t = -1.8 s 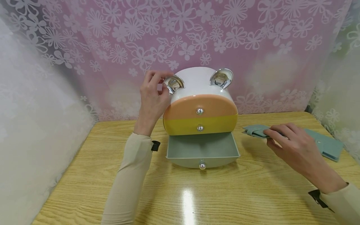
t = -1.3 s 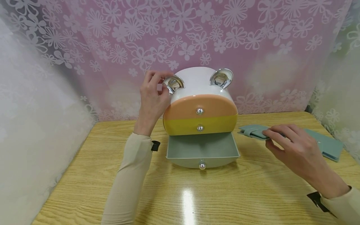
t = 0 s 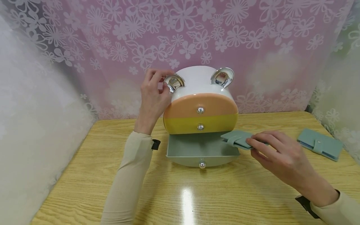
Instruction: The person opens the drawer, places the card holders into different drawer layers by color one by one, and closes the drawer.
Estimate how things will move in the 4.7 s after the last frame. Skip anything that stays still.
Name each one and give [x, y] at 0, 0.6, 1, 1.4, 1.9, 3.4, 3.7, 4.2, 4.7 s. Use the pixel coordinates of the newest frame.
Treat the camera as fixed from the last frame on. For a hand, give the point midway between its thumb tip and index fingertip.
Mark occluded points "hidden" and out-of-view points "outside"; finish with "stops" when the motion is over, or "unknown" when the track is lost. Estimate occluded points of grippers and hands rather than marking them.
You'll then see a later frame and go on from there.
green card holder: [238, 139] [228, 142] [225, 142] [222, 141] [219, 140] [206, 147] stops
right hand: [252, 146] [240, 148] [235, 147] [230, 146] [227, 143] [217, 145] [218, 145] [222, 143] [228, 142]

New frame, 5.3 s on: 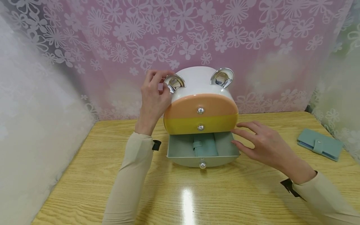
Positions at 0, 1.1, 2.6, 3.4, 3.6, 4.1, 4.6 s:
right hand: [236, 138] [247, 137] [266, 134] [275, 133] [277, 133] [283, 133] [285, 131]

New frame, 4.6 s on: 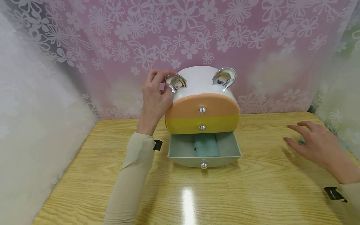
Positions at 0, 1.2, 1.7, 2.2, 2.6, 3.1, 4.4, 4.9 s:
green card holder: [303, 141] [308, 141] [307, 140] [308, 140] [305, 137] [303, 133] [298, 133] [294, 129]
right hand: [287, 131] [306, 140] [307, 142] [307, 139] [305, 135] [300, 136] [304, 135] [300, 136]

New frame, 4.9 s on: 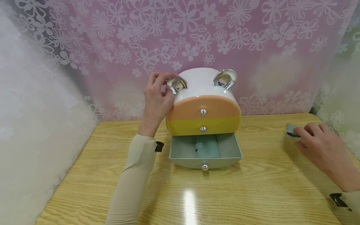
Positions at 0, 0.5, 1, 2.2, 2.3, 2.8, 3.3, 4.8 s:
green card holder: [295, 131] [290, 130] [287, 130] [272, 135] [269, 135] [259, 139] [246, 142] [214, 143]
right hand: [301, 138] [299, 138] [297, 139] [287, 144] [286, 145] [276, 147] [261, 150] [223, 149]

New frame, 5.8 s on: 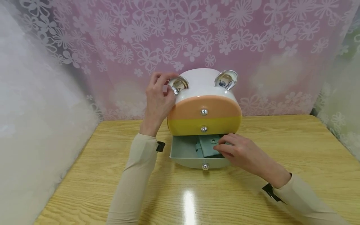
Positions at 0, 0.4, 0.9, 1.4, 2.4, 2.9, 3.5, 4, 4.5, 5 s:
left hand: [177, 82] [177, 83] [174, 85] [180, 114] [172, 114] [172, 94] [180, 82] stops
right hand: [220, 152] [222, 151] [237, 141] [242, 139] [237, 140] [219, 166] [208, 169] [208, 168] [209, 163] [209, 159]

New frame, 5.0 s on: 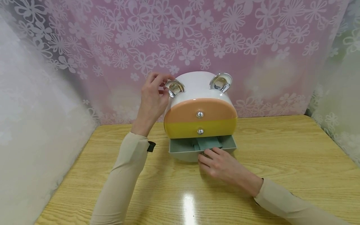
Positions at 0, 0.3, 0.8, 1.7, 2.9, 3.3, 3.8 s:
right hand: [206, 161] [205, 158] [204, 156] [204, 154] [203, 151] stops

